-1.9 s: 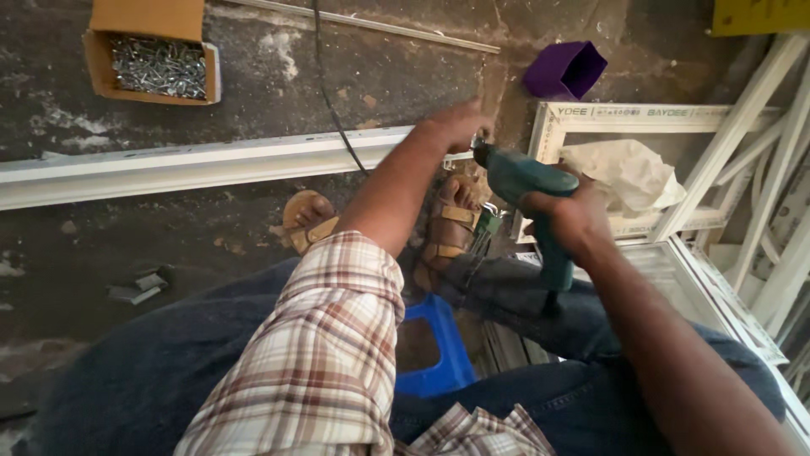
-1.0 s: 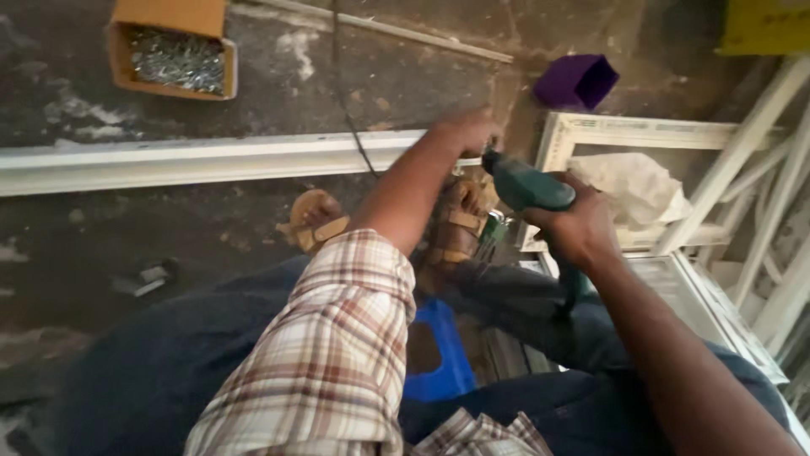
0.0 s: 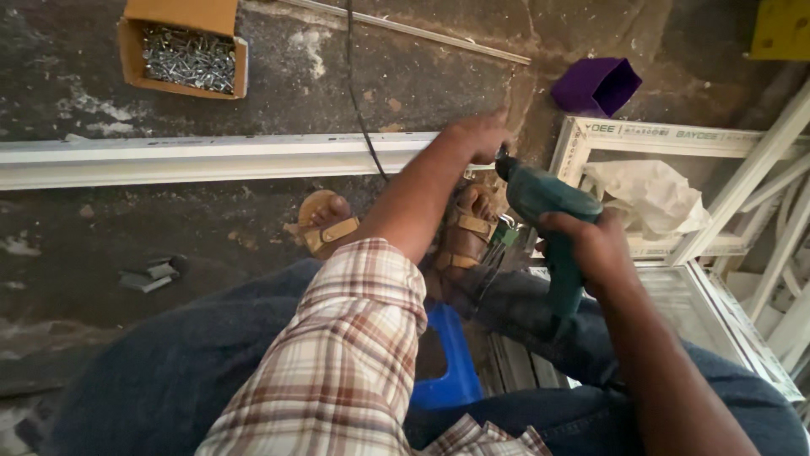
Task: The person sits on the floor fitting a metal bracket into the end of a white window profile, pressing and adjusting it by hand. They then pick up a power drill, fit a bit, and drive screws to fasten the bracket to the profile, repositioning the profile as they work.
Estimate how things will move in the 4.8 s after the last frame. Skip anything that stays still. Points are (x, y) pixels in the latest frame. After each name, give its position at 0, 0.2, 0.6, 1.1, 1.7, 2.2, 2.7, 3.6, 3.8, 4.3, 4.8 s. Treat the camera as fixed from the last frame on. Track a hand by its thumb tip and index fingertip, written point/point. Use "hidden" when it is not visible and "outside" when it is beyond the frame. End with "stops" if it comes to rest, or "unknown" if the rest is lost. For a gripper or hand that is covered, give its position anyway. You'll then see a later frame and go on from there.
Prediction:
teal power drill: (552, 206) (548, 209) (585, 247) (586, 283) (581, 390) (613, 377) (650, 396) (571, 238) (569, 232) stops
small metal bracket: hidden hidden (503, 157) (502, 176) stops
left hand: (498, 153)/(509, 147) (497, 154)/(511, 146) (487, 160)/(519, 145) (472, 32)/(491, 15) (394, 196)/(399, 194) (479, 196)/(481, 205) (539, 216)/(516, 192) (452, 179)/(451, 143) (449, 168)/(453, 141) stops
right hand: (551, 222)/(549, 219) (552, 219)/(547, 215) (604, 260)/(586, 250) (589, 309)/(578, 273) (597, 437)/(586, 360) (630, 432)/(612, 354) (664, 452)/(649, 369) (580, 251)/(577, 239) (576, 244)/(574, 236) (576, 244)/(575, 236) (574, 243)/(568, 235)

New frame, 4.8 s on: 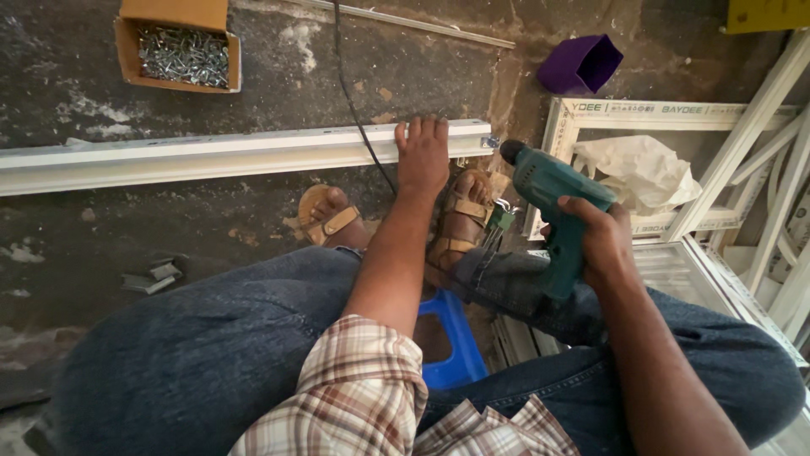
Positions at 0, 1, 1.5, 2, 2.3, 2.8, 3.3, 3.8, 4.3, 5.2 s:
teal power drill: (559, 191) (555, 187) (570, 157) (569, 160) (570, 158) (565, 161) (566, 159) (565, 157) (563, 161) (530, 223)
left hand: (438, 143)/(442, 119) (441, 138)/(444, 115) (440, 139)/(444, 120) (520, 135)/(462, 107) (525, 136)/(460, 109) (530, 134)/(462, 105) (528, 135)/(462, 107) (521, 136)/(462, 106) (511, 145)/(465, 104) (447, 222)/(414, 203)
right hand: (566, 202)/(561, 197) (560, 199)/(558, 192) (567, 154)/(569, 156) (565, 170)/(567, 168) (565, 168)/(569, 166) (562, 169)/(566, 168) (559, 171)/(567, 158) (564, 170)/(563, 161) (559, 164)/(553, 158) (517, 213)/(526, 210)

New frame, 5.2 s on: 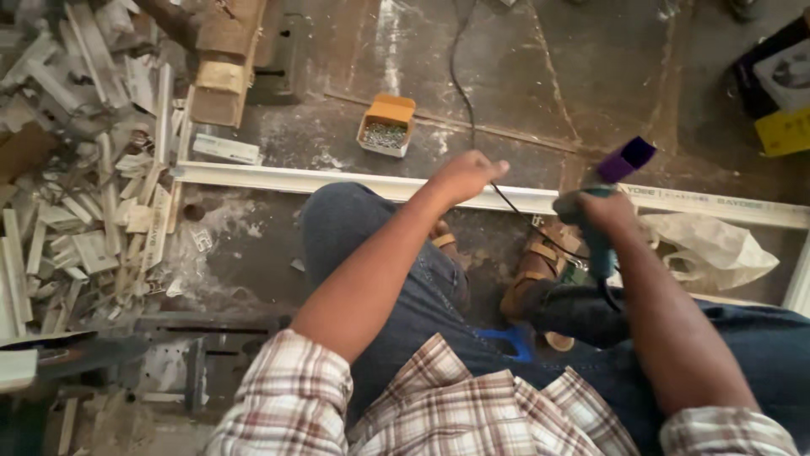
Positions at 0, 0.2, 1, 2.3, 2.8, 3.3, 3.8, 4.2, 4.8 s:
teal power drill: (585, 209) (594, 190) (484, 148) (466, 135) stops
left hand: (511, 164)/(492, 173) (505, 142)/(503, 167) (502, 179)/(515, 125) (500, 151)/(500, 109) (424, 141)/(434, 134) (395, 217)/(405, 178) (398, 203)/(409, 169) (393, 195)/(412, 175) (382, 206)/(403, 183)
right hand: (570, 191)/(582, 203) (588, 182)/(596, 187) (595, 190)/(602, 171) (595, 214)/(607, 211) (621, 203)/(643, 213) (614, 206)/(635, 216) (596, 203)/(612, 217) (596, 202)/(612, 220) (598, 229)/(614, 247)

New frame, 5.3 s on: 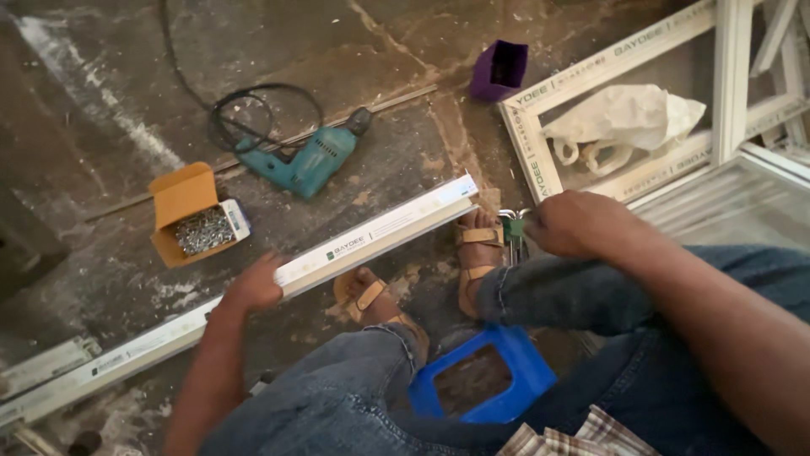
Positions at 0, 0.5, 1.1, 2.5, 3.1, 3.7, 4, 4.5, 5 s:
long white window profile: (247, 295) (243, 296) (253, 302) (243, 290) (254, 291) (247, 290) (245, 286) (255, 285) (267, 279)
left hand: (282, 283)/(296, 249) (273, 278)/(289, 266) (290, 280)/(304, 269) (282, 265)/(291, 248) (348, 276)/(334, 248) (327, 271)/(329, 231) (323, 270)/(329, 225) (342, 274)/(340, 223) (310, 277)/(296, 241)
right hand: (531, 230)/(552, 231) (524, 214)/(530, 211) (443, 195)/(456, 182) (444, 159)/(455, 146) (450, 167)/(462, 155) (460, 138)/(464, 136) (472, 155)/(465, 158) (469, 164)/(473, 158) (481, 167)/(482, 157)

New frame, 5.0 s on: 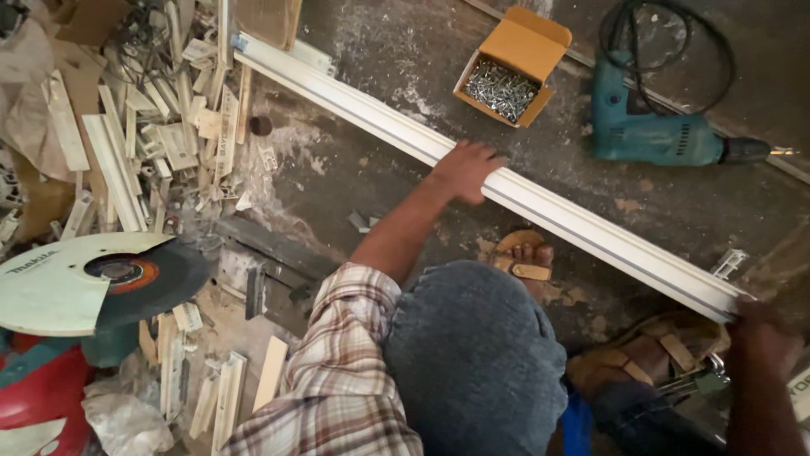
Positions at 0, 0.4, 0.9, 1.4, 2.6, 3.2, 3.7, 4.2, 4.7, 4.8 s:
long white window profile: (456, 162) (462, 167) (467, 170) (435, 160) (443, 164) (446, 153) (444, 149) (435, 155) (451, 168) (451, 168)
left hand: (479, 196)/(504, 161) (485, 201)/(508, 172) (486, 202)/(509, 173) (484, 198)/(510, 158) (487, 209)/(519, 176) (516, 201)/(538, 153) (513, 199)/(534, 155) (507, 212)/(526, 168) (377, 201)/(374, 158) (322, 185)/(306, 136)
right hand: (730, 297)/(741, 290) (740, 300)/(752, 289) (737, 304)/(747, 290) (725, 296)/(724, 293) (721, 306)/(711, 302) (724, 288)/(717, 288) (723, 286)/(724, 286) (716, 301)/(700, 300) (743, 335)/(728, 321) (773, 349)/(758, 333)

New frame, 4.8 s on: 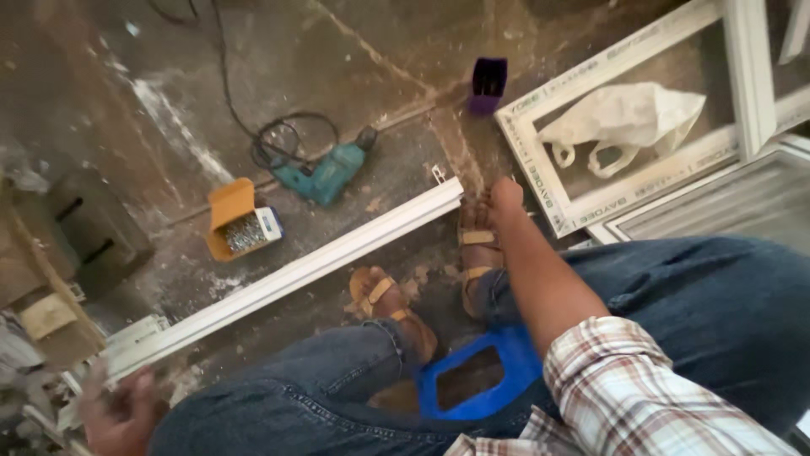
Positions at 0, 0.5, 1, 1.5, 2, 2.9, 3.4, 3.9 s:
left hand: (149, 375)/(109, 360) (229, 438)/(187, 408) (204, 449)/(168, 432) (266, 426)/(223, 374) (279, 331)/(263, 292) (316, 309)/(300, 274) (318, 297)/(299, 269) (327, 290)/(311, 261)
right hand: (490, 171)/(478, 172) (533, 169)/(531, 176) (493, 208)/(485, 211) (469, 200)/(461, 202) (511, 216)/(522, 221) (475, 196)/(475, 196) (489, 179)/(477, 177) (463, 173)/(459, 173)

